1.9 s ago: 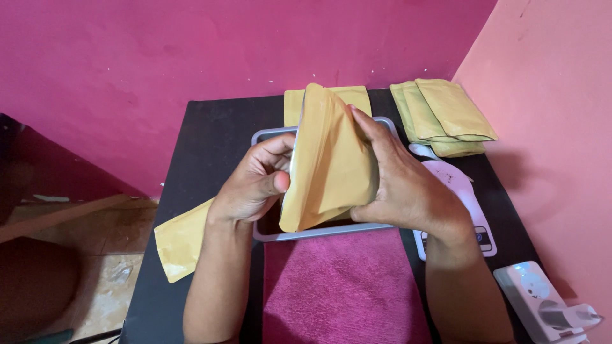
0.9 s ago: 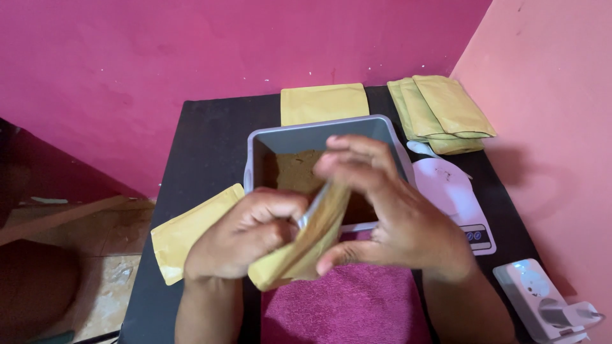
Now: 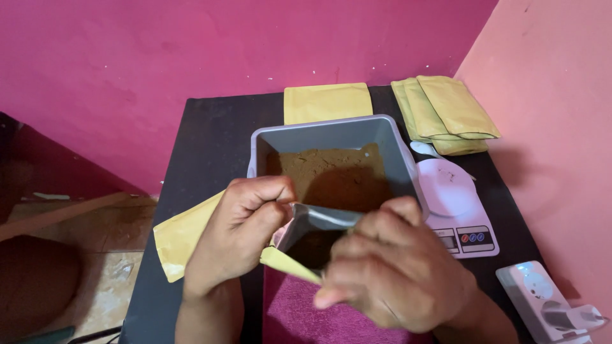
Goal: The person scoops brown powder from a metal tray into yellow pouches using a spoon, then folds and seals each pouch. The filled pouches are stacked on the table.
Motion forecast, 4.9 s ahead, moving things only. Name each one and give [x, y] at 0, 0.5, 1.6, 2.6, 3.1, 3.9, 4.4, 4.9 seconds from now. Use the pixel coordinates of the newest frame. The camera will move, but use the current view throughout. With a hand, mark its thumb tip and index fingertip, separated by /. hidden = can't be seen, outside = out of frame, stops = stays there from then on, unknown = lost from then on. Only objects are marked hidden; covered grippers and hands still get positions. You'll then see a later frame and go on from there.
yellow stand-up pouch: [316, 244] [319, 244] [280, 153] [291, 114] [298, 110] [309, 106] [314, 104] [352, 118]
left hand: [290, 205]/[273, 230] [275, 279]/[370, 169] [266, 151]/[302, 126] [301, 136]/[345, 118] [307, 141]/[360, 119] [307, 121]/[361, 102] [329, 129]/[363, 106] [301, 109]/[410, 123]
right hand: [322, 287]/[321, 270] [337, 215]/[354, 211] [494, 108]/[522, 96] [485, 114]/[518, 93] [485, 116]/[519, 94] [482, 117]/[516, 94] [394, 149]/[409, 100] [378, 146]/[390, 151]

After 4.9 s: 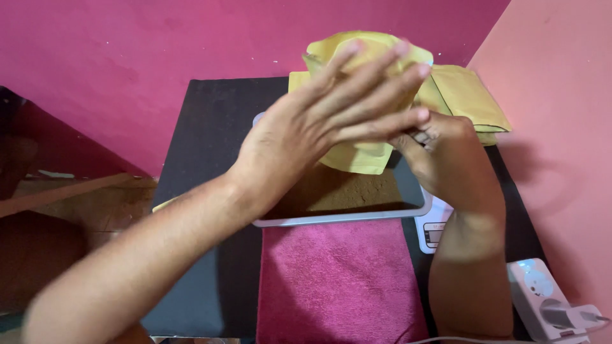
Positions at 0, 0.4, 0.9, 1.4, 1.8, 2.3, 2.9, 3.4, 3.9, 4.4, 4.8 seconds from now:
yellow stand-up pouch: [365, 103] [364, 99] [364, 102] [366, 105] [363, 108] [353, 128] [350, 146] [349, 144] [363, 121] [374, 99] [348, 80]
left hand: [312, 92]/[430, 110] [292, 111]/[288, 83] [314, 114]/[308, 112] [310, 114]/[305, 110] [309, 114]/[304, 109] [335, 130]/[331, 114] [323, 140]/[332, 134] [324, 135]/[324, 127] [334, 133]/[337, 121] [337, 145]/[324, 124] [327, 137]/[313, 92]
right hand: [391, 135]/[403, 140] [386, 129]/[423, 146] [402, 116]/[403, 115] [408, 114]/[407, 110] [409, 111]/[409, 115] [386, 130]/[405, 86] [377, 141]/[371, 127] [371, 151]/[374, 142] [376, 154]/[435, 157] [382, 135]/[435, 147] [380, 127]/[395, 98]

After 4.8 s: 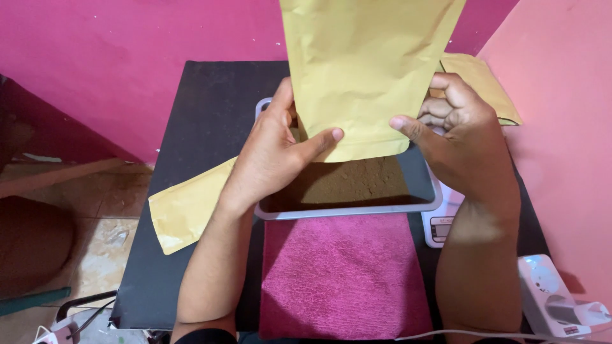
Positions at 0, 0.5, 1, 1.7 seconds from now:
yellow stand-up pouch: [363, 69] [360, 72] [389, 82] [383, 64]
left hand: [339, 131]/[325, 81] [330, 123]/[317, 81] [334, 140]/[321, 64] [340, 125]/[300, 50]
right hand: [395, 122]/[412, 89] [395, 119]/[422, 117] [394, 126]/[457, 133] [427, 96]/[442, 59]

